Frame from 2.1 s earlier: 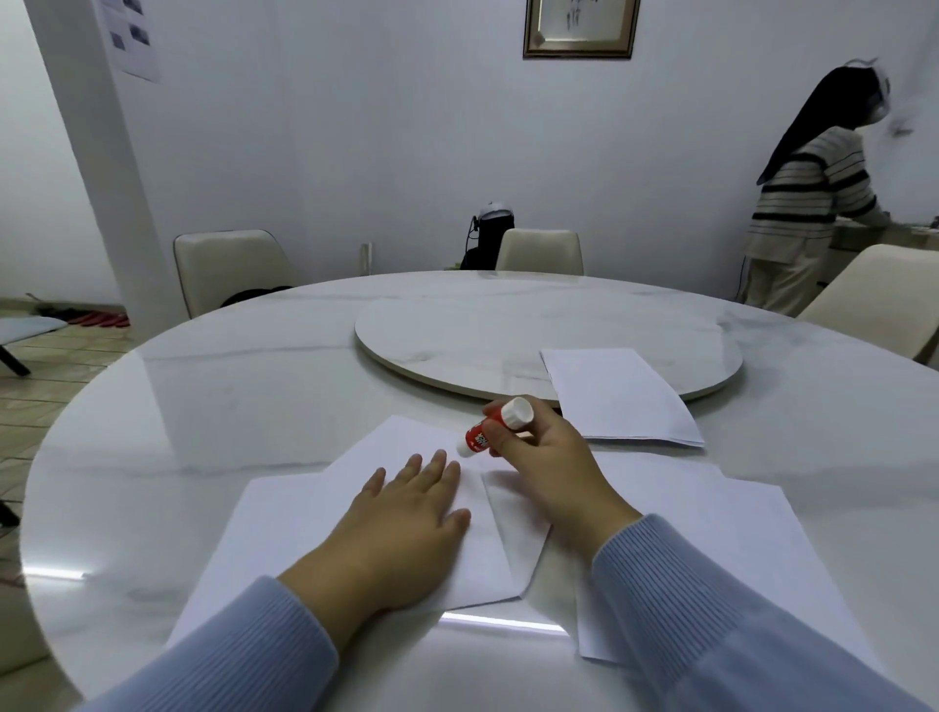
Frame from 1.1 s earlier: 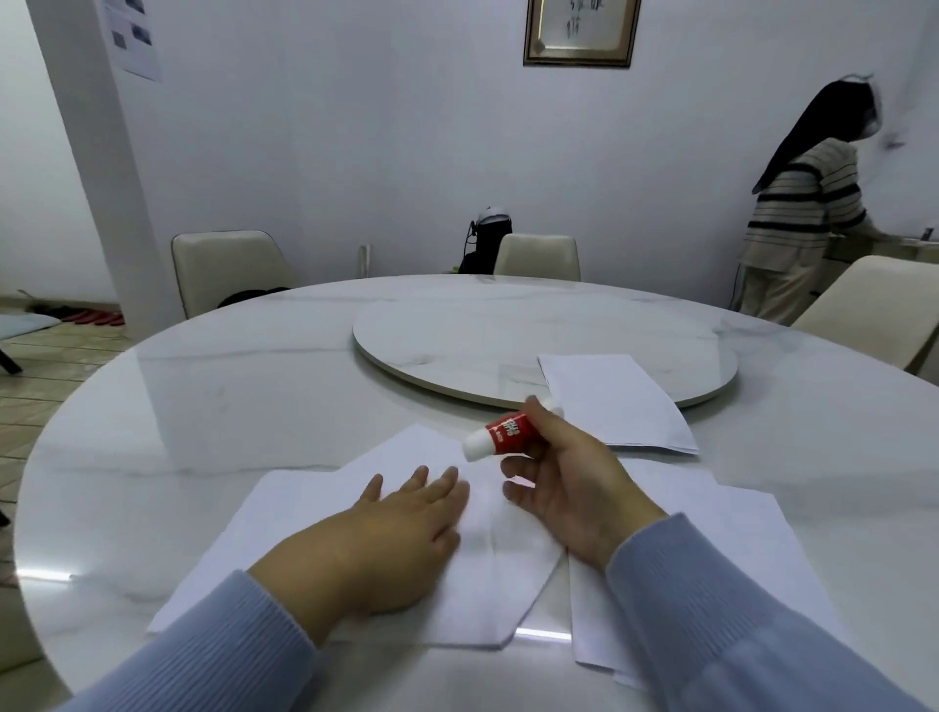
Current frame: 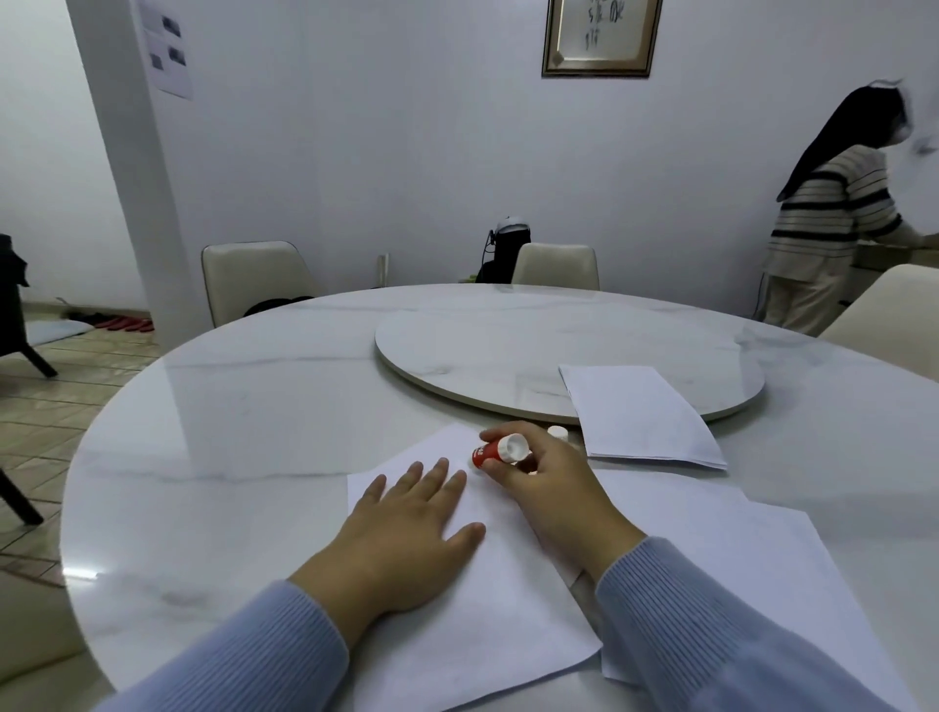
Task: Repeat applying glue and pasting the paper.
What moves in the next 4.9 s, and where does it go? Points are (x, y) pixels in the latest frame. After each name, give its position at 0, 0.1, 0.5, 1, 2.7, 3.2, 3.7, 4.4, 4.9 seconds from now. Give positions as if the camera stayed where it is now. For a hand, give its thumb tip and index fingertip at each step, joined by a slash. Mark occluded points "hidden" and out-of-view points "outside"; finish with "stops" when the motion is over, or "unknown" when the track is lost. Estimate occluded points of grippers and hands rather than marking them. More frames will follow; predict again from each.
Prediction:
red and white glue stick: (499, 451) (500, 453) (546, 536) (578, 387) (560, 429) stops
white paper sheet: (462, 584) (462, 584) (462, 584) (425, 525) (515, 625) (515, 625) (515, 625) (515, 625) hidden
white paper sheet: (704, 543) (704, 543) (704, 543) (704, 543) (771, 436) (484, 496) (496, 525) (465, 567) (455, 574)
left hand: (477, 517)/(466, 458) (477, 517)/(463, 458) (471, 515)/(457, 454) (480, 551)/(440, 479) (458, 374)/(518, 407) unknown
right hand: (482, 453)/(478, 438) (485, 453)/(481, 444) (537, 532)/(517, 539) (570, 411)/(601, 393) (828, 506)/(732, 400) (580, 463)/(541, 432) (621, 519)/(547, 346) (543, 570)/(546, 543) (537, 577)/(540, 564)

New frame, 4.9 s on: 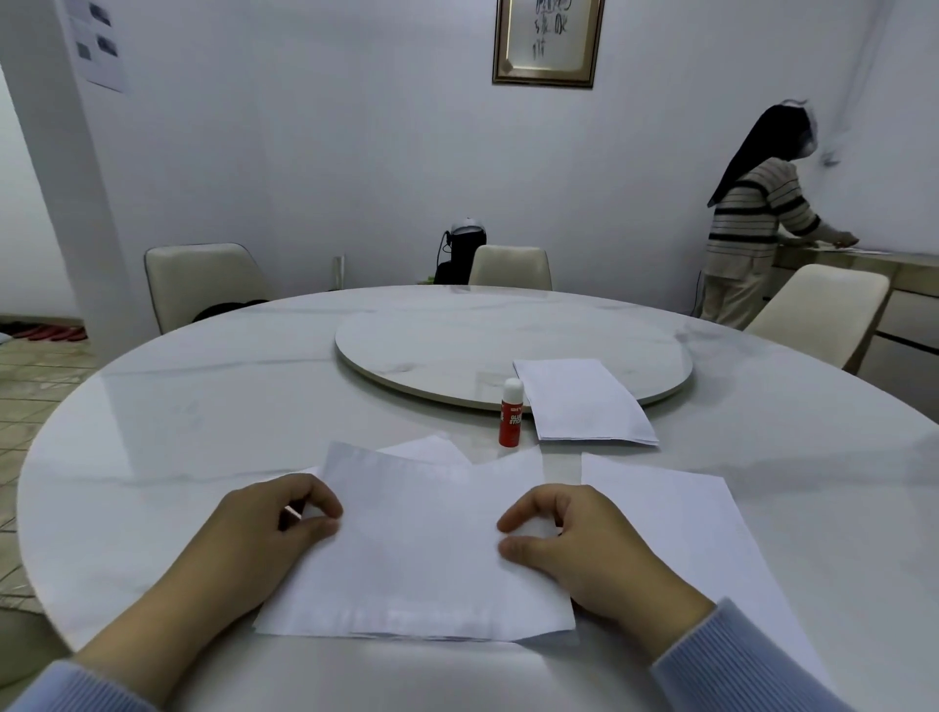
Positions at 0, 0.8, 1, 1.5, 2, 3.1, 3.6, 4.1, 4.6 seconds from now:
white paper sheet: (421, 546) (420, 549) (422, 554) (434, 565) (431, 565) (442, 550) (468, 495) (619, 346) (577, 392)
left hand: (338, 518)/(343, 521) (340, 527)/(342, 532) (337, 530)/(345, 536) (411, 518)/(406, 460) (409, 522)/(371, 464) (403, 512)/(327, 456) (317, 454)/(312, 450) (363, 494)/(345, 498) (373, 496)/(359, 488)
right hand: (494, 544)/(497, 532) (496, 545)/(499, 531) (495, 544)/(508, 516) (459, 523)/(473, 470) (462, 531)/(494, 474) (477, 524)/(496, 439) (548, 455)/(550, 458) (643, 394)/(644, 373) (594, 425)/(606, 431)

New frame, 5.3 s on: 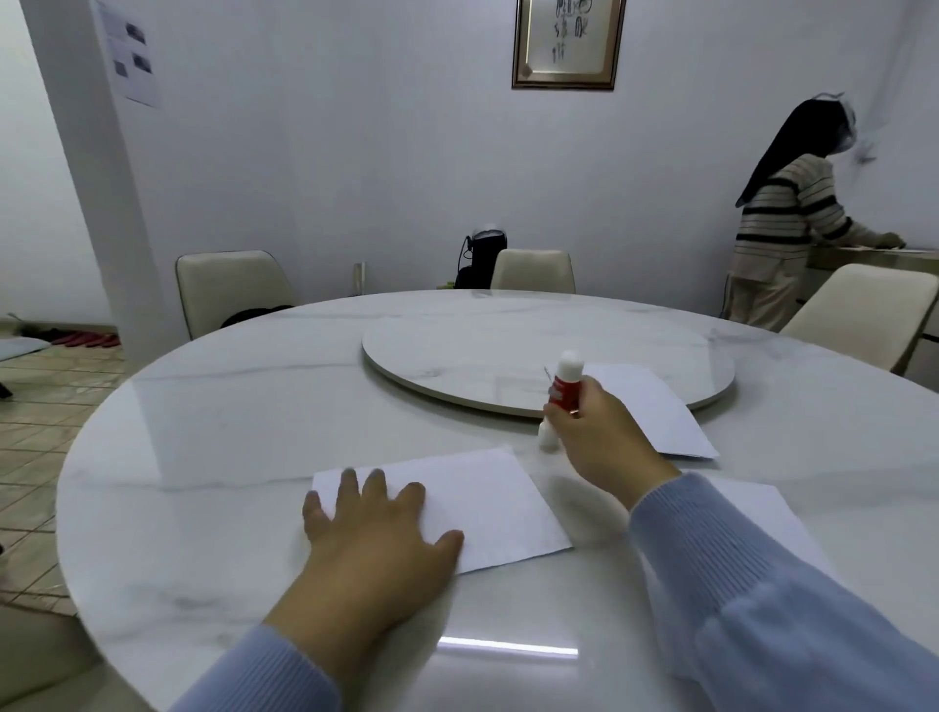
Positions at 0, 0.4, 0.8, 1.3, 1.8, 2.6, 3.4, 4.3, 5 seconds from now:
red and white glue stick: (565, 393) (554, 408) (520, 431) (555, 485) (594, 412) (529, 444) (604, 417) (548, 433) (582, 474)
white paper sheet: (437, 514) (413, 524) (413, 524) (413, 524) (458, 536) (503, 574) (466, 547) (436, 525) (436, 525)
left hand: (454, 512)/(419, 469) (504, 482)/(486, 442) (498, 480)/(486, 441) (496, 480)/(486, 441) (494, 498)/(451, 457) (493, 484)/(488, 444) (470, 486)/(436, 465) (519, 499)/(509, 453) (515, 502)/(511, 455)
right hand: (545, 398)/(551, 406) (550, 396)/(554, 400) (515, 427)/(514, 425) (543, 471)/(540, 476) (600, 385)/(595, 394) (522, 450)/(515, 437) (617, 403)/(597, 406) (541, 438)/(533, 425) (588, 459)/(567, 466)

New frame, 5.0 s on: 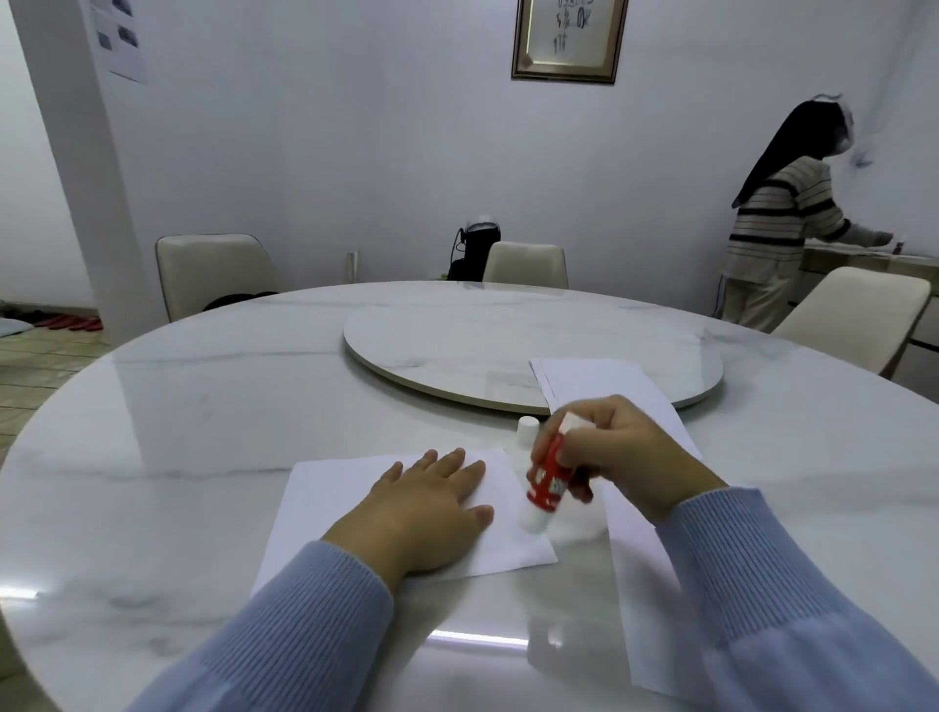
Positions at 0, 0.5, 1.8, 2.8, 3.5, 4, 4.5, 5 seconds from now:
red and white glue stick: (553, 473) (559, 410) (581, 408) (543, 421) stops
white paper sheet: (403, 521) (475, 557) (439, 537) (437, 539) (479, 542) (461, 650) stops
white paper sheet: (653, 587) (653, 587) (653, 587) (653, 587) (838, 669) (681, 499) (476, 504) (466, 532)
left hand: (486, 499)/(486, 450) (526, 565)/(501, 474) (436, 480)/(391, 444) (460, 489)/(397, 452) (472, 469)/(415, 460) (437, 529)/(506, 481) (366, 496)/(384, 481) (369, 519)/(374, 507)
right hand: (561, 457)/(538, 464) (561, 401)/(553, 401) (586, 401)/(582, 400) (705, 560)/(686, 501) (813, 623)/(734, 504) (715, 490)/(659, 355) (574, 515)/(586, 426) (553, 548)/(557, 525)

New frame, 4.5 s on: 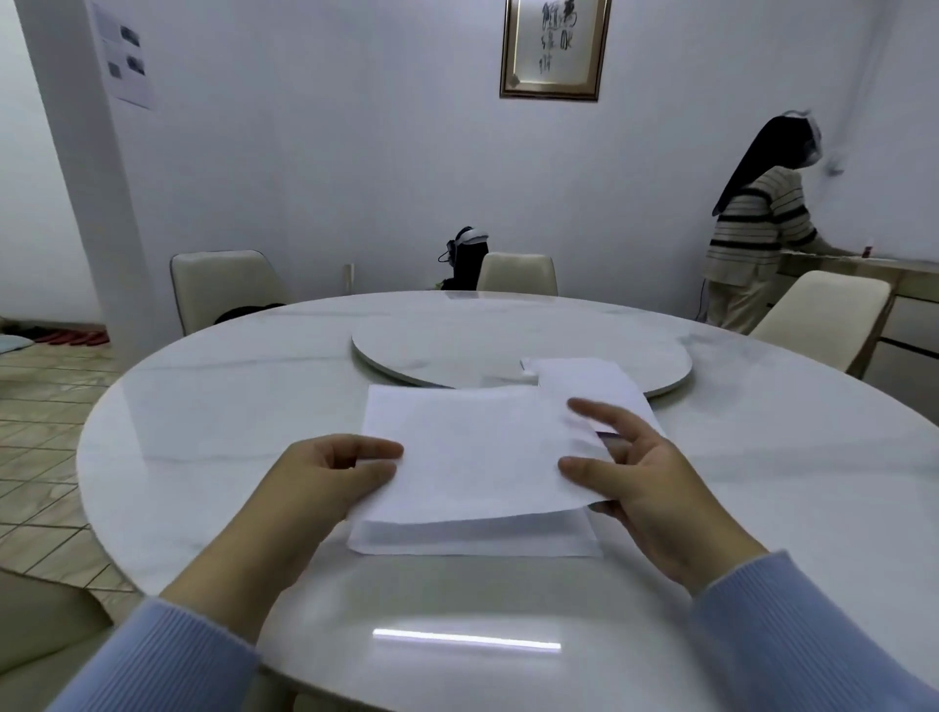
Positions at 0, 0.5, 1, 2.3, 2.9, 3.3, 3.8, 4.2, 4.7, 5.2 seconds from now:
white paper sheet: (477, 452) (470, 481) (470, 486) (475, 493) (472, 502) (483, 503) (487, 505) (518, 505) stops
stack of white papers: (590, 385) (590, 385) (590, 385) (590, 385) (590, 385) (590, 385) (590, 385) (590, 385) (624, 363) (657, 342)
left hand: (391, 459)/(404, 447) (391, 481)/(396, 471) (392, 490)/(384, 486) (391, 515)/(384, 494) (391, 513)/(393, 491) (442, 455)/(435, 423) (421, 479)/(406, 437) (449, 479)/(432, 437) (466, 479)/(450, 433) (462, 460)/(448, 419)
right hand: (552, 467)/(560, 400) (538, 498)/(541, 481) (538, 501)/(540, 494) (543, 520)/(539, 504) (544, 522)/(541, 501) (518, 456)/(518, 423) (556, 489)/(559, 450) (598, 438)/(594, 437) unknown

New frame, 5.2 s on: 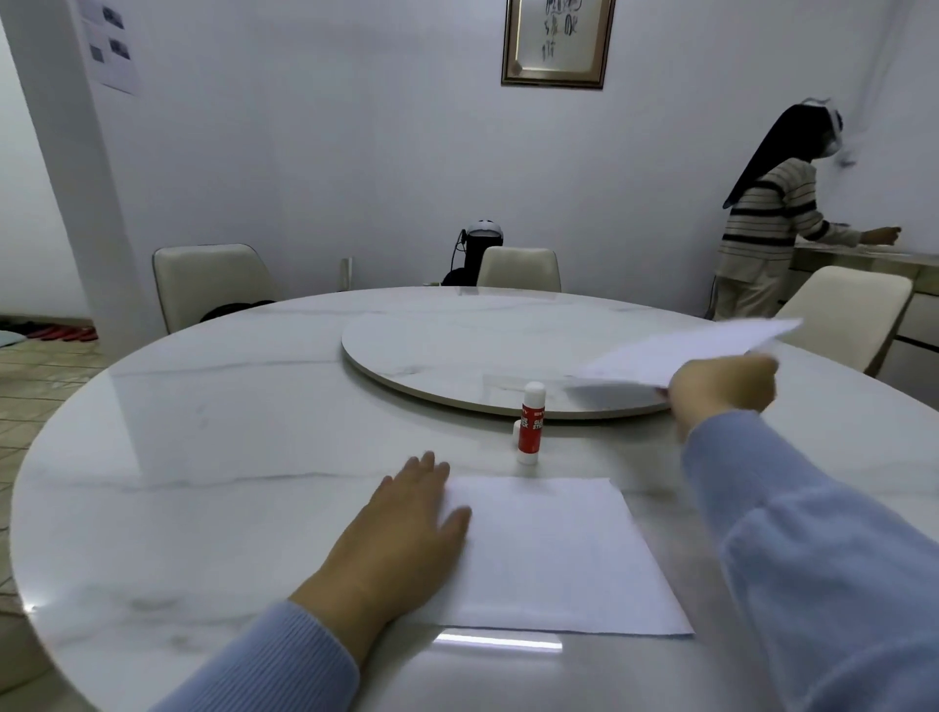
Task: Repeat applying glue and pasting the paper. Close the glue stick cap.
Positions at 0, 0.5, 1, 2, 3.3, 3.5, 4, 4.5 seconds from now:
red and white glue stick: (531, 424) (531, 424) (531, 424) (531, 424) (535, 389) (529, 396) (507, 388) (507, 389)
stack of white papers: (682, 352) (607, 294) (518, 517) (524, 555) (519, 540) stops
left hand: (458, 490)/(442, 439) (287, 368)/(363, 347) (434, 478)/(438, 439) (424, 539)/(423, 483) (522, 381)/(538, 383) (519, 395)/(536, 393) (498, 387)/(504, 373) (494, 386)/(499, 372)
right hand: (708, 372)/(743, 358) (712, 305)/(719, 268) (625, 502)/(609, 445) (607, 551)/(606, 503) (532, 405)/(513, 405) (524, 421)/(500, 435) (520, 424)/(496, 434) (515, 436)/(505, 430)

